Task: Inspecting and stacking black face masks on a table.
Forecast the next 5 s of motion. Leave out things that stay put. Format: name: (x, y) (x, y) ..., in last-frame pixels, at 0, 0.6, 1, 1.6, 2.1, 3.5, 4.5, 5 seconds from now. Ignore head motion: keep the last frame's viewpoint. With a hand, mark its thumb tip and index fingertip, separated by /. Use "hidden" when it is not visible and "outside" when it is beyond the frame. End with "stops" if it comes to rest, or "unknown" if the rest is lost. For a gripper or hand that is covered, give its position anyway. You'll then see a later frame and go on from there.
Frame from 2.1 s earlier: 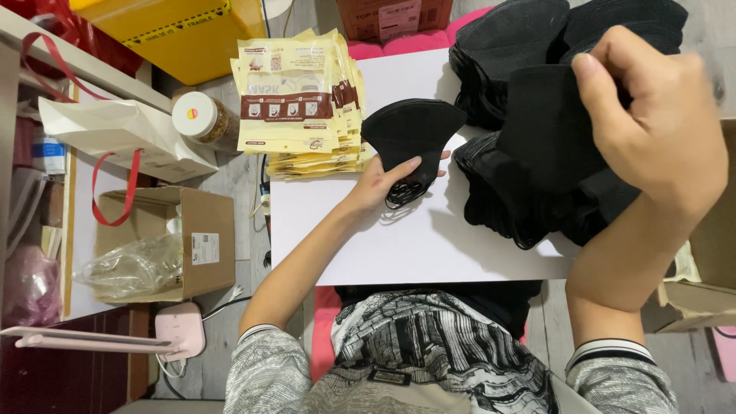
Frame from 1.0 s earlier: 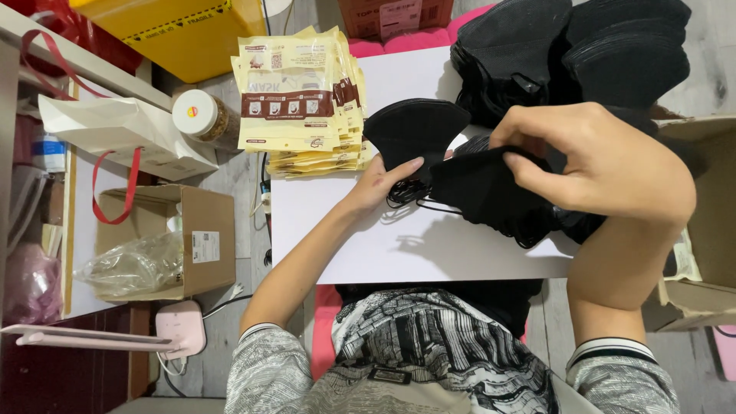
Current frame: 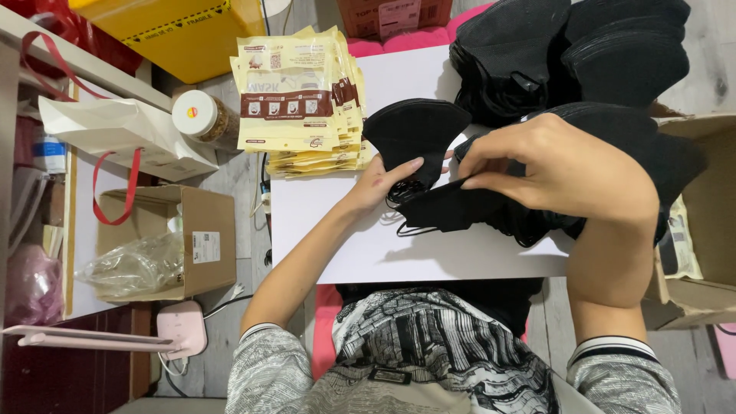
stack of black face masks: (415, 136) (418, 136) (414, 135) (415, 152) (417, 157) (418, 160) (422, 156) (417, 165)
black face mask: (453, 206) (434, 196) (422, 175) (416, 161) (418, 161) hidden hidden hidden
left hand: (423, 161)/(444, 152) (422, 166)/(425, 151) (396, 182)/(405, 164) (410, 180)/(415, 157) (407, 182)/(421, 166) (420, 193)/(428, 158) (427, 180)/(449, 172) (426, 197)/(448, 171)
right hand: (466, 191)/(459, 178) (453, 188)/(451, 176) (446, 156)/(459, 152) (442, 140)/(459, 136) (439, 135)/(458, 131) (442, 137)/(461, 133) (458, 150)/(462, 130) (453, 157)/(456, 140)

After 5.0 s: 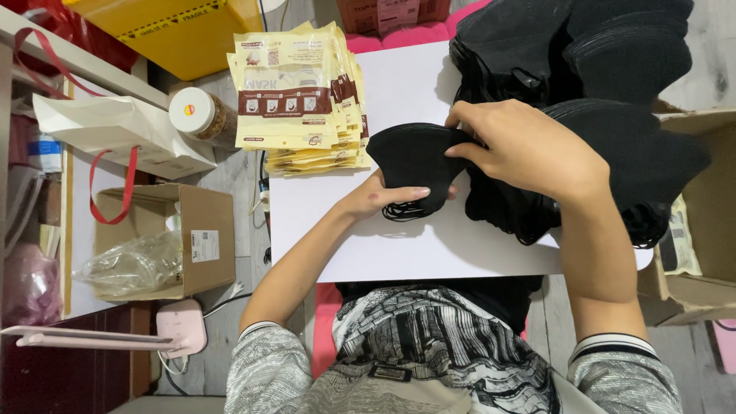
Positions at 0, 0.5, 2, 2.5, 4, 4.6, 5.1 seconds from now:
stack of black face masks: (416, 161) (420, 154) (421, 151) (406, 131) (416, 139) stops
black face mask: (618, 145) (618, 145) (618, 145) (618, 145) (593, 152) stops
left hand: (426, 194)/(447, 166) (430, 183)/(450, 166) (441, 177)/(453, 160) (416, 151)/(437, 139) (424, 153)/(444, 151) stops
right hand: (452, 153)/(455, 135) (458, 144)/(461, 126) (468, 142)/(465, 116) (522, 104)/(531, 86) (578, 133)/(588, 102) (577, 127)/(596, 108) (576, 121)/(598, 109)

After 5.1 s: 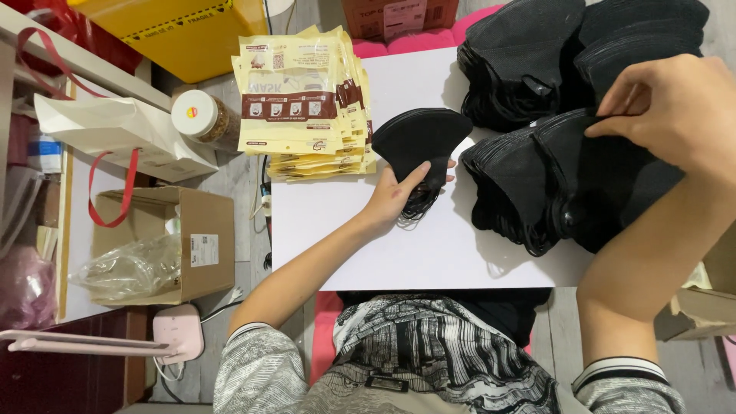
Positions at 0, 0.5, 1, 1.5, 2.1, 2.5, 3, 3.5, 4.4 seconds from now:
black face mask: (605, 164) (606, 165) (609, 164) (616, 162) (621, 155) (578, 140) (512, 156) (472, 201) (437, 194)
left hand: (429, 163)/(447, 160) (426, 161)/(441, 155) (424, 160)/(438, 153) (424, 159)/(438, 148) (425, 164)/(441, 151) (427, 165)/(441, 151) (425, 166)/(437, 158) (425, 166)/(432, 156) (428, 169)/(436, 160)
right hand: (586, 132)/(609, 121) (585, 126)/(610, 112) (595, 119)/(610, 111) (599, 108)/(613, 104) (611, 89)/(629, 101) (584, 76)/(600, 92) (536, 114)/(526, 116) (496, 175)/(483, 173) (454, 176)/(457, 174)

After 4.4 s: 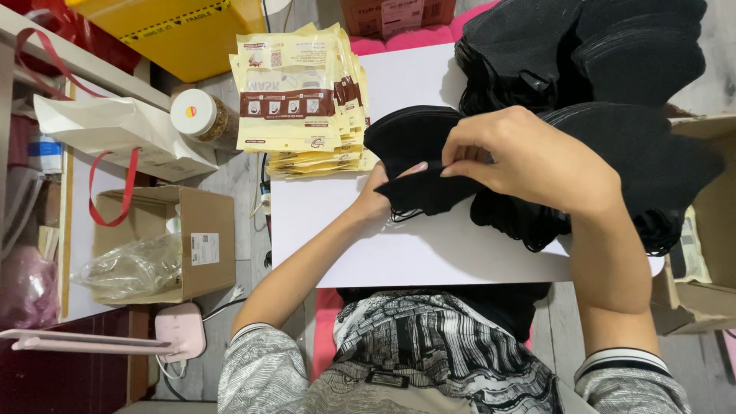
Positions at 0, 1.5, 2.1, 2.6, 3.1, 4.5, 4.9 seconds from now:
stack of black face masks: (413, 139) (417, 157) (415, 164) (418, 163) (423, 200) (415, 234) (414, 242)
black face mask: (430, 191) (419, 162) hidden hidden hidden hidden hidden
left hand: (425, 167)/(433, 157) (389, 185)/(402, 173) (366, 154)/(411, 154) (420, 176)/(429, 158) (408, 209)/(416, 177) (414, 240)/(412, 227) (410, 247)/(401, 228)
right hand: (450, 173)/(453, 170) (440, 136)/(454, 118) (436, 144)/(438, 129) (439, 153)/(442, 127) (453, 205)/(453, 184) (424, 246)/(419, 210) (456, 250)/(457, 228)

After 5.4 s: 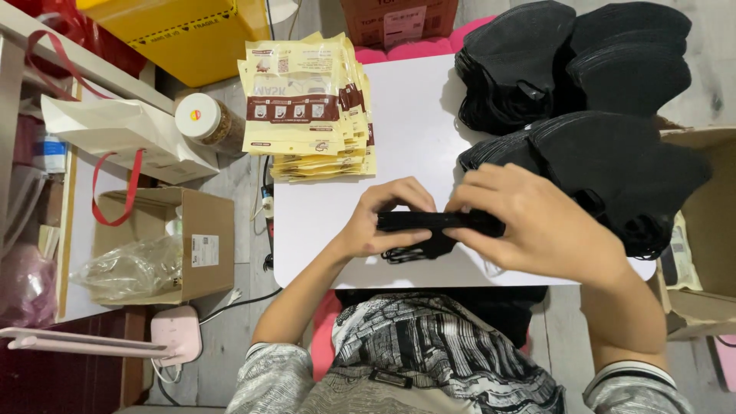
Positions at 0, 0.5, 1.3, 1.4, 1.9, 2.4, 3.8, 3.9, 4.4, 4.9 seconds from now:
stack of black face masks: (428, 227) (442, 191) (439, 173) (432, 170) (421, 151) stops
left hand: (428, 233)/(428, 213) (450, 216)/(462, 153) (445, 200)/(426, 211) (438, 192)/(447, 178) (430, 169)/(445, 158) (430, 167)/(442, 159) stops
right hand: (448, 233)/(455, 218) (466, 184)/(472, 164) (471, 164)/(466, 126) (489, 156)/(484, 108) (565, 136)/(571, 111) (589, 136)/(597, 101) (585, 135)/(604, 125) (587, 134)/(605, 125) (590, 125)/(605, 122) (595, 116)/(608, 111)

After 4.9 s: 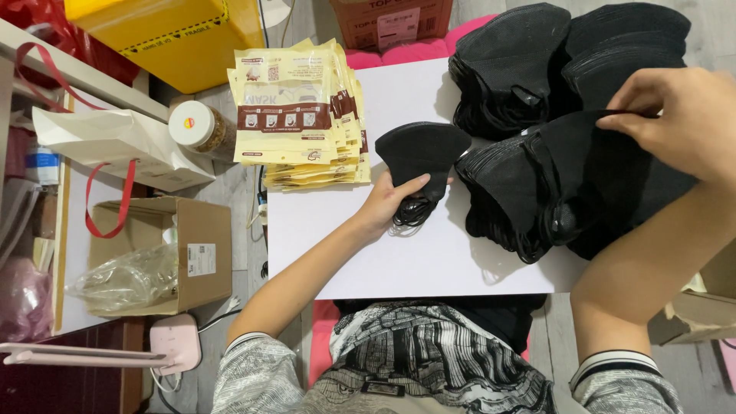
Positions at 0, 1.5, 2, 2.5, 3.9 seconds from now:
right hand: (599, 121)/(612, 116) (604, 97)/(617, 100) (604, 97)/(621, 100) (604, 95)/(619, 101) (546, 158)/(537, 141)

